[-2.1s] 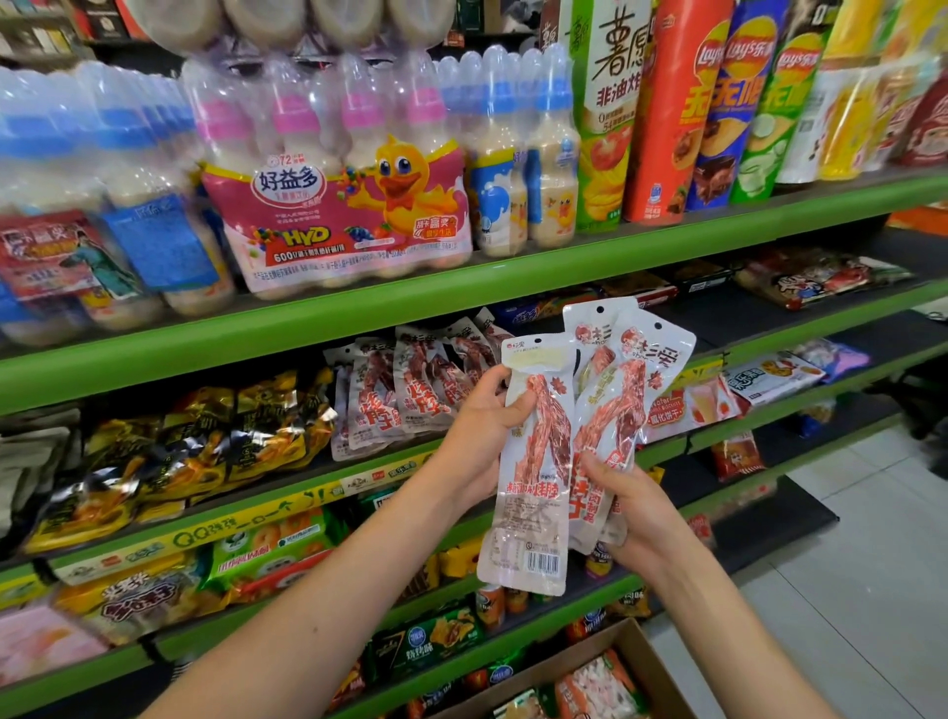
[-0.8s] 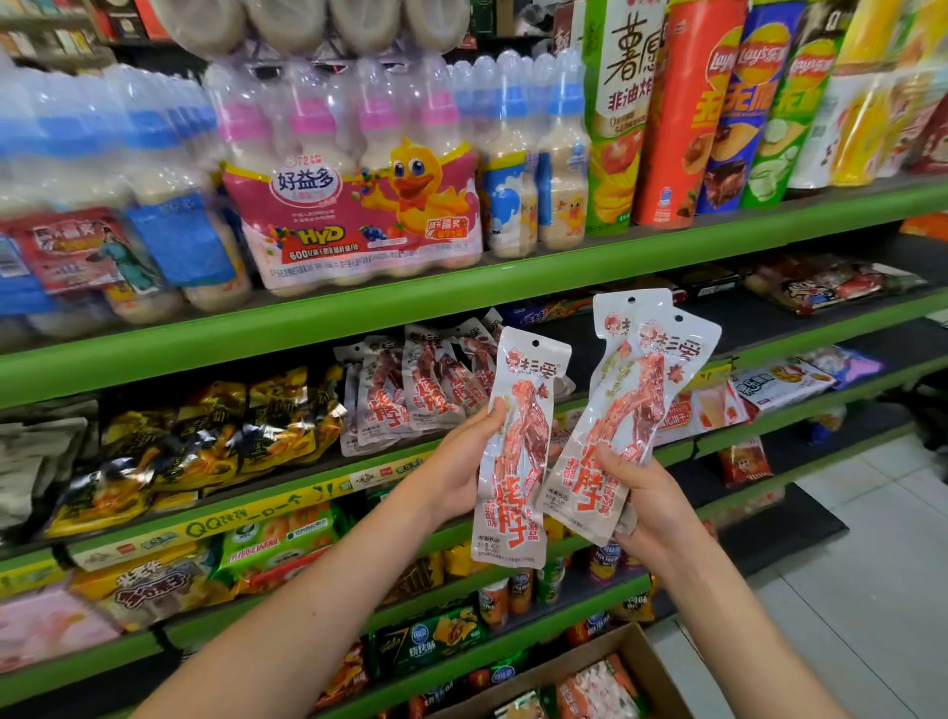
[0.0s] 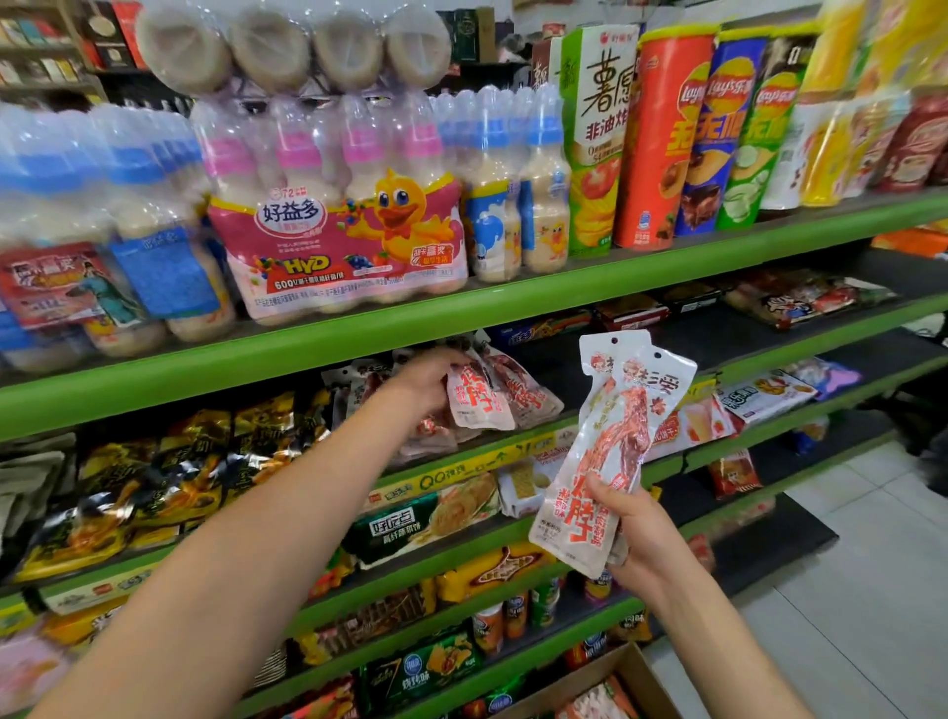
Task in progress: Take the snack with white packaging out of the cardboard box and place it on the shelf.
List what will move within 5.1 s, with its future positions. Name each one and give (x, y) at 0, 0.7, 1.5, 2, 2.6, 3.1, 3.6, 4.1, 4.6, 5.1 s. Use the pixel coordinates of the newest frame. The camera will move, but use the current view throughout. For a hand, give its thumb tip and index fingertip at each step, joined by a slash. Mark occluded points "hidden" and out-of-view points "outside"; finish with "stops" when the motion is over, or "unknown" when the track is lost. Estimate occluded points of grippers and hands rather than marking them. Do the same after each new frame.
white snack pouch with red print: (615, 457) (616, 456) (536, 460) (510, 451) (513, 451) (512, 446) (549, 492) (514, 471) stops
white snack pouch with red print: (600, 422) (598, 421) (600, 452) (591, 447) (593, 445) (589, 441) (582, 447) (589, 485) (579, 483) (581, 480)
left hand: (465, 371)/(469, 366) (484, 414)/(482, 392) (513, 448)/(507, 455) (482, 448)/(495, 434) (487, 449)/(497, 437) (486, 443)/(499, 433) (552, 470)/(547, 444) (516, 459)/(509, 423) (500, 446)/(504, 428) (494, 439)/(501, 423)
right hand: (579, 484)/(565, 466) (583, 486)/(568, 471) (579, 479)/(562, 470) (602, 463)/(565, 468) (624, 455)/(580, 451) (626, 448)/(570, 447) (543, 501)/(545, 457) (563, 492)/(572, 455) (583, 470)/(566, 454) (589, 467)/(570, 455)

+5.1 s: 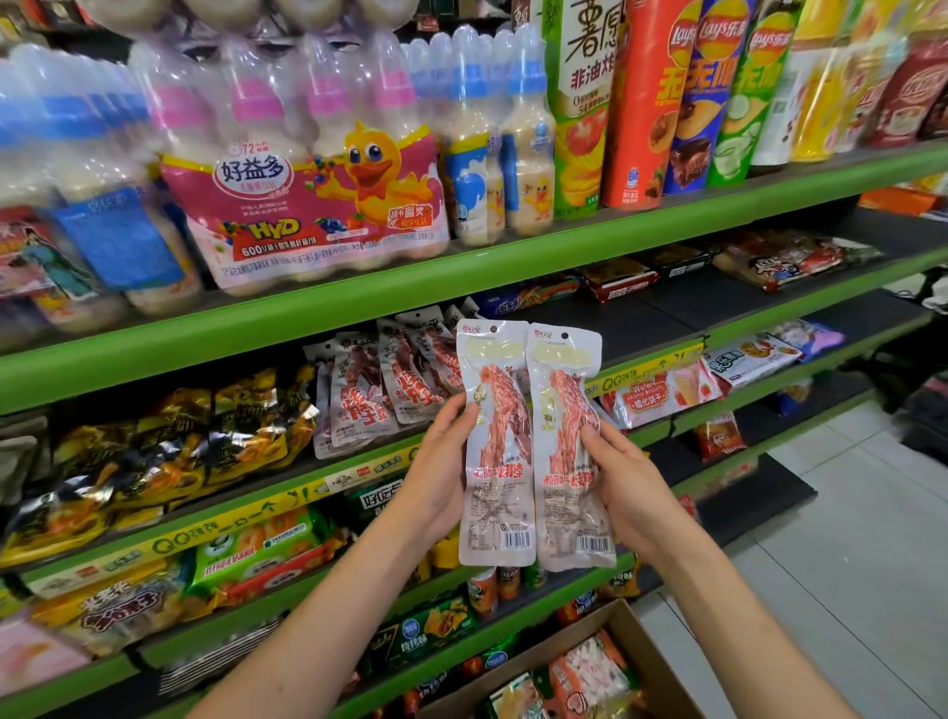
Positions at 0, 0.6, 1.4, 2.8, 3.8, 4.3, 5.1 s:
white snack pouch with red print: (496, 442) (494, 440) (505, 436) (399, 378) hidden hidden hidden
white snack pouch with red print: (569, 446) (567, 446) (536, 432) (488, 349) hidden hidden hidden
left hand: (480, 409)/(487, 393) (468, 397)/(488, 388) (523, 407)/(504, 405) (411, 384)/(399, 366) (505, 689)/(509, 685) unknown
right hand: (577, 433)/(558, 422) (570, 434)/(553, 419) (510, 432)/(497, 404) (465, 353)/(467, 343) (580, 663)/(572, 655) outside outside

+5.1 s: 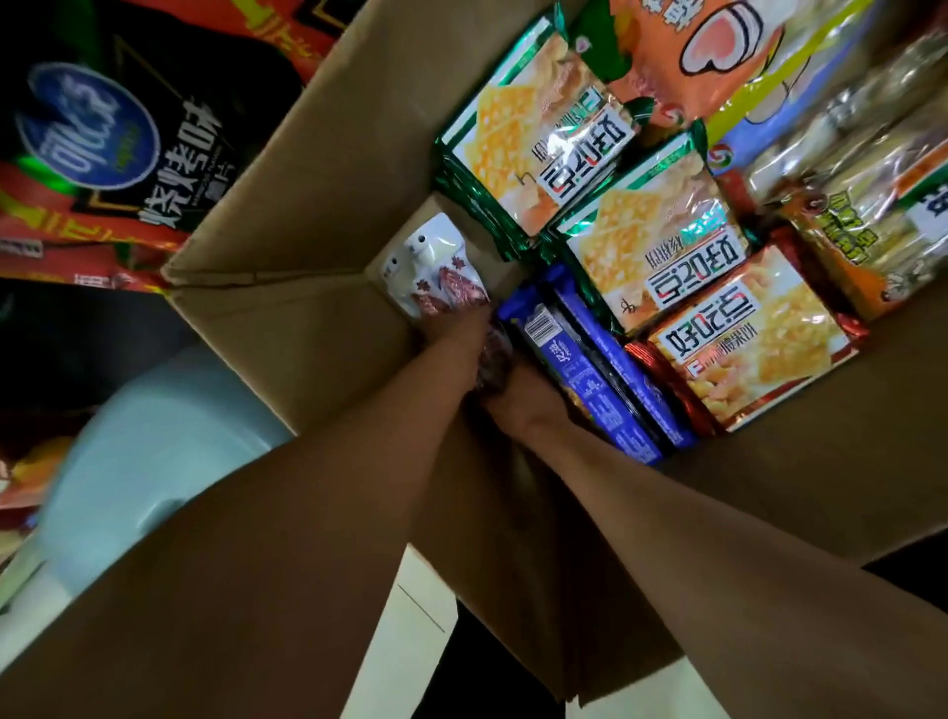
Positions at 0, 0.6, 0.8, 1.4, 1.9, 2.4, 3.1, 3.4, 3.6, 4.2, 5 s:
white snack pouch with red print: (441, 308) (394, 348) hidden hidden hidden hidden hidden hidden hidden hidden hidden
white snack pouch with red print: (453, 304) (438, 319) hidden hidden hidden hidden hidden hidden hidden hidden hidden
left hand: (491, 300)/(472, 309) (503, 305)/(511, 328) unknown
right hand: (477, 379)/(484, 344) (424, 463)/(450, 350) unknown

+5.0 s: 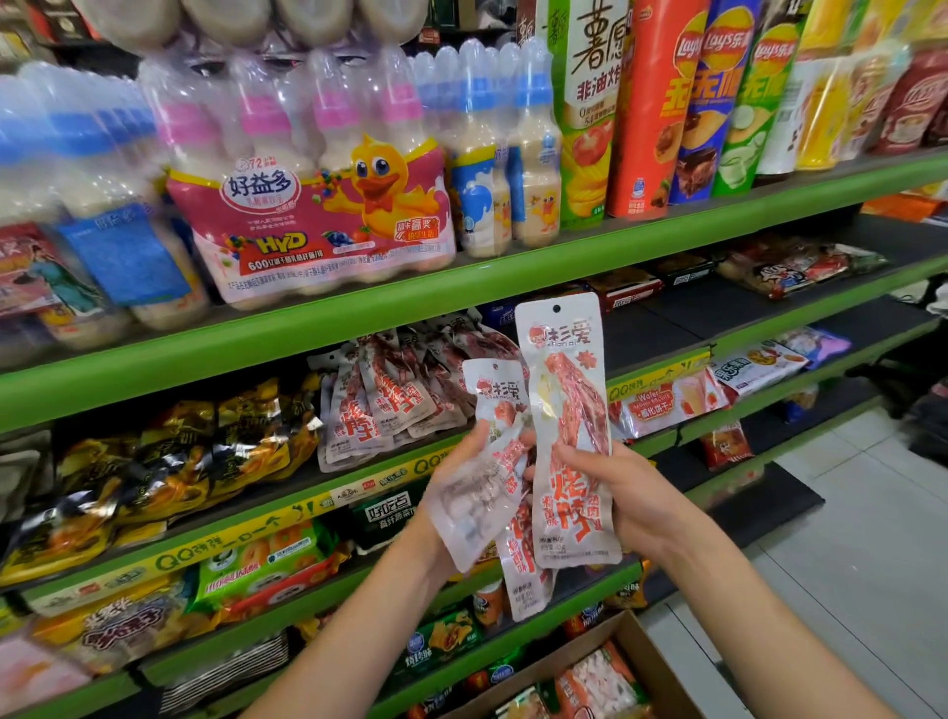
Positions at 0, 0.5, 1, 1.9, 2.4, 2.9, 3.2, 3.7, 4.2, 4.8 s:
white snack pouch with red print: (511, 482) (452, 443) (450, 440) (450, 443) (452, 444) (457, 443) (454, 440) (458, 438) (500, 473) (499, 506)
white snack pouch with red print: (481, 492) (489, 457) (487, 454) (499, 460) (501, 467) (506, 466) (504, 463) (508, 465) (542, 473) (550, 489)
white snack pouch with red print: (569, 430) (590, 452) (548, 460) (561, 478) (571, 478) (575, 479) (575, 476) (575, 465) (564, 476) (565, 492)
left hand: (516, 437)/(538, 434) (491, 490)/(484, 426) (497, 462)/(483, 429) (486, 460)/(476, 430) (491, 463)/(478, 433) (495, 464)/(484, 433) (492, 461)/(479, 429) (502, 463)/(488, 425) (517, 462)/(514, 433) (529, 462)/(529, 448)
right hand: (551, 452)/(530, 434) (580, 431)/(556, 423) (549, 451)/(534, 442) (560, 452)/(540, 452) (573, 453)/(555, 448) (575, 454)/(557, 450) (576, 451)/(559, 447) (579, 438)/(554, 442) (527, 496)/(523, 440) (511, 472)/(504, 450)

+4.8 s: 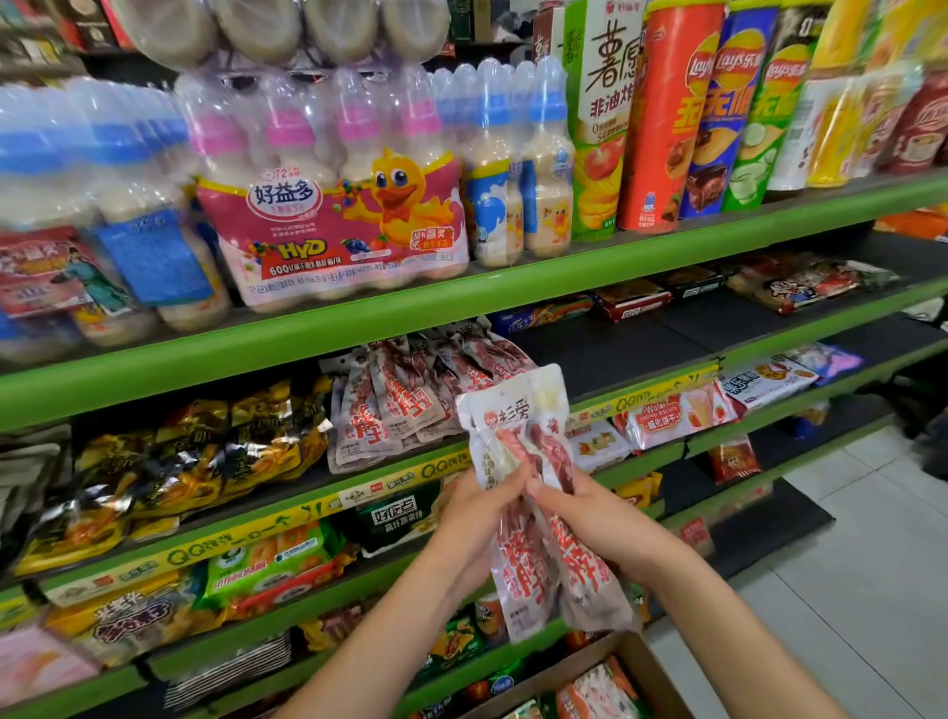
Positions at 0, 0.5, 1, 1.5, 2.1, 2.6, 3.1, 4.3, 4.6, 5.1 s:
white snack pouch with red print: (505, 511) (479, 513) (460, 518) (333, 497) (286, 504) (278, 513) (305, 495) (442, 479) stops
white snack pouch with red print: (555, 497) (534, 497) (496, 502) (454, 385) (439, 380) (354, 403) (367, 398) (354, 385) stops
white snack pouch with red print: (570, 500) (546, 490) (510, 497) (461, 388) (443, 382) (434, 379) (434, 379) hidden hidden hidden
left hand: (535, 469)/(535, 455) (512, 472)/(505, 451) (483, 465)/(482, 447) (334, 450)/(344, 442) (286, 454)/(297, 446) (272, 461)/(285, 452) (303, 447)/(318, 440) (410, 419)/(415, 415) (408, 429)/(412, 422) (407, 428)/(410, 423)
right hand: (518, 478)/(511, 456) (512, 481)/(552, 422) (489, 484)/(492, 456) (439, 361)/(443, 350) (423, 335)/(437, 340) (351, 403)/(348, 390) (348, 411)/(360, 400) (483, 552)/(474, 531) (484, 551)/(475, 532) (476, 555)/(468, 540)

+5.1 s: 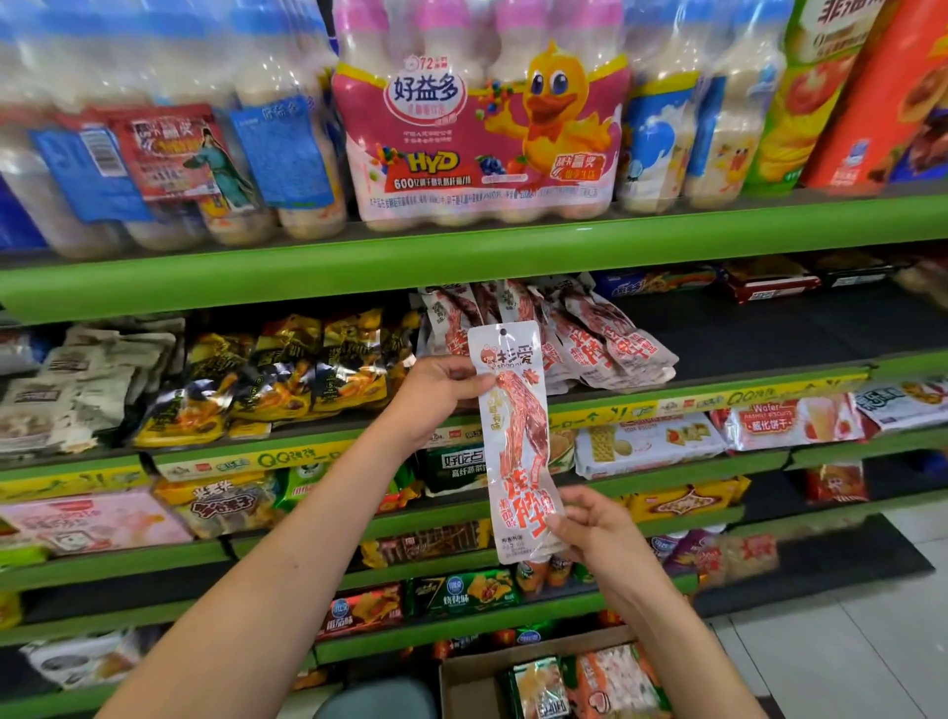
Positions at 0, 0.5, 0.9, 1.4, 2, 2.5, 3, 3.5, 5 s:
white snack pouch with red print: (517, 442) (518, 444) (517, 447) (521, 443) (516, 430) (550, 433) (551, 446) (555, 447) (603, 327)
left hand: (497, 380)/(501, 375) (497, 383)/(502, 380) (496, 384)/(501, 380) (499, 381)/(500, 380) (499, 381)/(498, 371) (488, 364)/(498, 374) (490, 372)/(502, 376) (491, 373)/(502, 376) (469, 363)/(485, 370)
right hand: (546, 523)/(540, 507) (547, 526)/(540, 510) (547, 530)/(541, 513) (556, 521)/(564, 470) (491, 521)/(550, 434) (560, 502)/(547, 493) (578, 501)/(542, 494) (598, 494)/(550, 479) (605, 367)/(607, 361)

